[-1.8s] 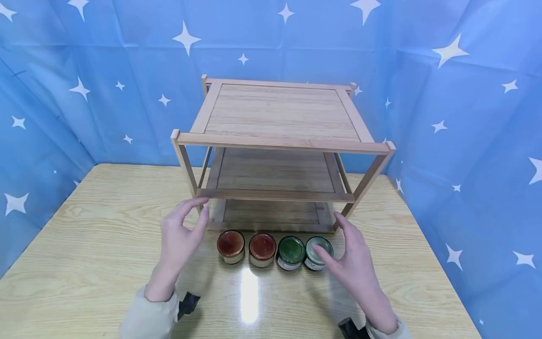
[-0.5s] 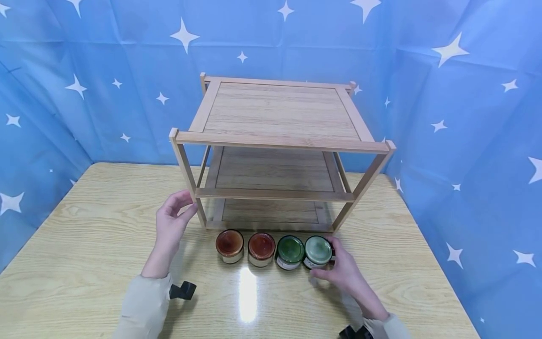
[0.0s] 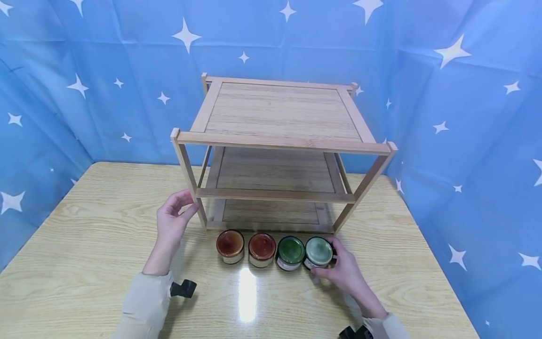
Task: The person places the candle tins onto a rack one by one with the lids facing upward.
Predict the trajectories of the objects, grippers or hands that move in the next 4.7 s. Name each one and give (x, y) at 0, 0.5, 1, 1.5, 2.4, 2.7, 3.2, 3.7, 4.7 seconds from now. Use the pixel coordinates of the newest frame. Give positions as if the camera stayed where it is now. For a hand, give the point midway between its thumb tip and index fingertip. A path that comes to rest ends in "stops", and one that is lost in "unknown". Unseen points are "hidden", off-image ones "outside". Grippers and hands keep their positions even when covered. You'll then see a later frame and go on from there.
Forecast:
green candle jar with pale base: (318, 253) (324, 254) (334, 248) (339, 233) (339, 201) (337, 188) (327, 165) (308, 139) (271, 109)
right hand: (323, 256) (327, 256) (339, 249) (344, 235) (343, 202) (341, 189) (329, 167) (310, 139) (272, 106)

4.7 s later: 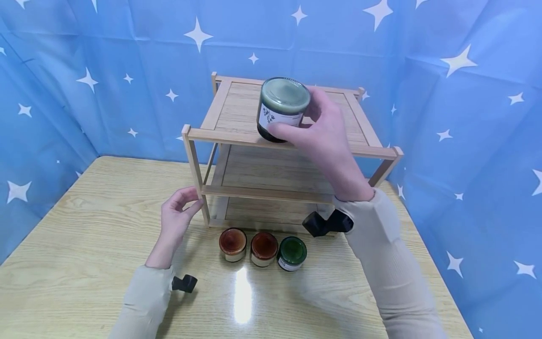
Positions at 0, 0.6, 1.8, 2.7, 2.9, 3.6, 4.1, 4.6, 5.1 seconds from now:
green candle jar with pale base: (283, 109) (264, 100) (251, 89) (243, 104) (241, 105) (235, 106) stops
right hand: (284, 107) (267, 98) (259, 85) (244, 95) (240, 96) (237, 97) (246, 96) (269, 102) (286, 121)

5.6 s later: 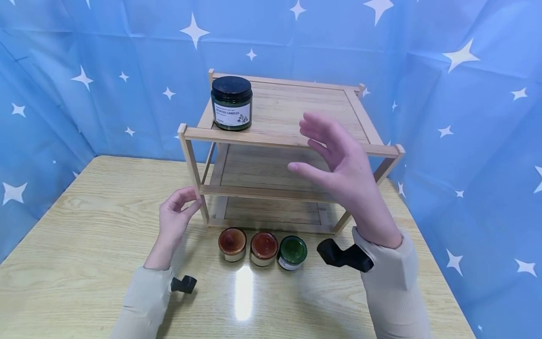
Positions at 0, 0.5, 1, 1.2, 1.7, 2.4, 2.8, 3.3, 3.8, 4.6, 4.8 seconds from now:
dark green candle jar: (292, 252) (292, 252) (292, 252) (292, 252) (292, 252) (292, 252) (292, 252) (292, 252) (292, 253) (297, 246) (301, 244)
right hand: (305, 143) (314, 169) (313, 192) (311, 201) (307, 221) (303, 240) (302, 248) (300, 255) (298, 256) (302, 251) (305, 248)

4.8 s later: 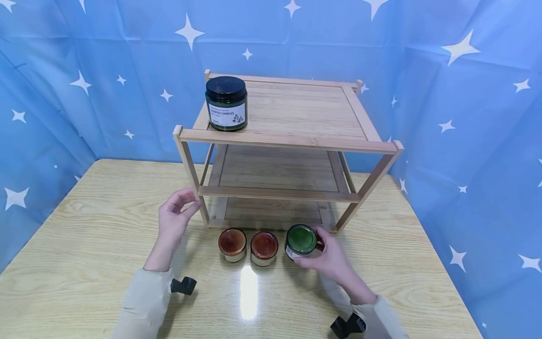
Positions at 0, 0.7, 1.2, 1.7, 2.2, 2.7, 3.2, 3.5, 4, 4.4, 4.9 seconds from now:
dark green candle jar: (302, 243) (311, 224) (315, 206) (321, 186) (324, 168) (324, 143) (320, 120) (313, 112) (301, 92) (296, 92) (293, 90)
right hand: (305, 247) (315, 227) (319, 210) (324, 190) (327, 170) (325, 144) (320, 120) (313, 112) (307, 95) (305, 91) (302, 86)

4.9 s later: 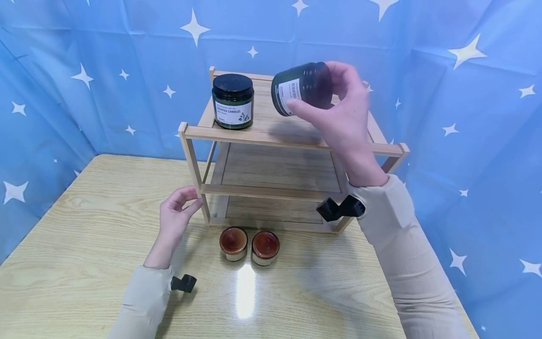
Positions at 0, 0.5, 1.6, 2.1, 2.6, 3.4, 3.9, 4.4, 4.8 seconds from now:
dark green candle jar: (302, 89) (290, 96) (277, 105) stops
right hand: (310, 86) (297, 88) (284, 94) (302, 97) (310, 120) (308, 166) (297, 195) (288, 216) (279, 232)

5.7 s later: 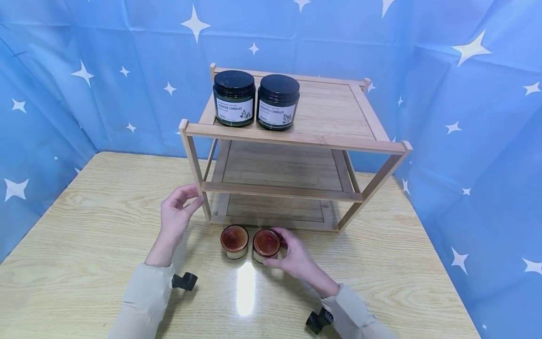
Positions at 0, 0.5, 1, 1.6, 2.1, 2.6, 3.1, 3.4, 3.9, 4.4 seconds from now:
amber candle jar: (267, 245) (267, 245) (273, 238) (282, 231) (295, 219) (312, 200) (332, 178) (343, 161) (355, 127) (355, 101)
right hand: (273, 247) (273, 248) (279, 241) (288, 232) (302, 220) (318, 202) (337, 180) (346, 163) (357, 125) (356, 96)

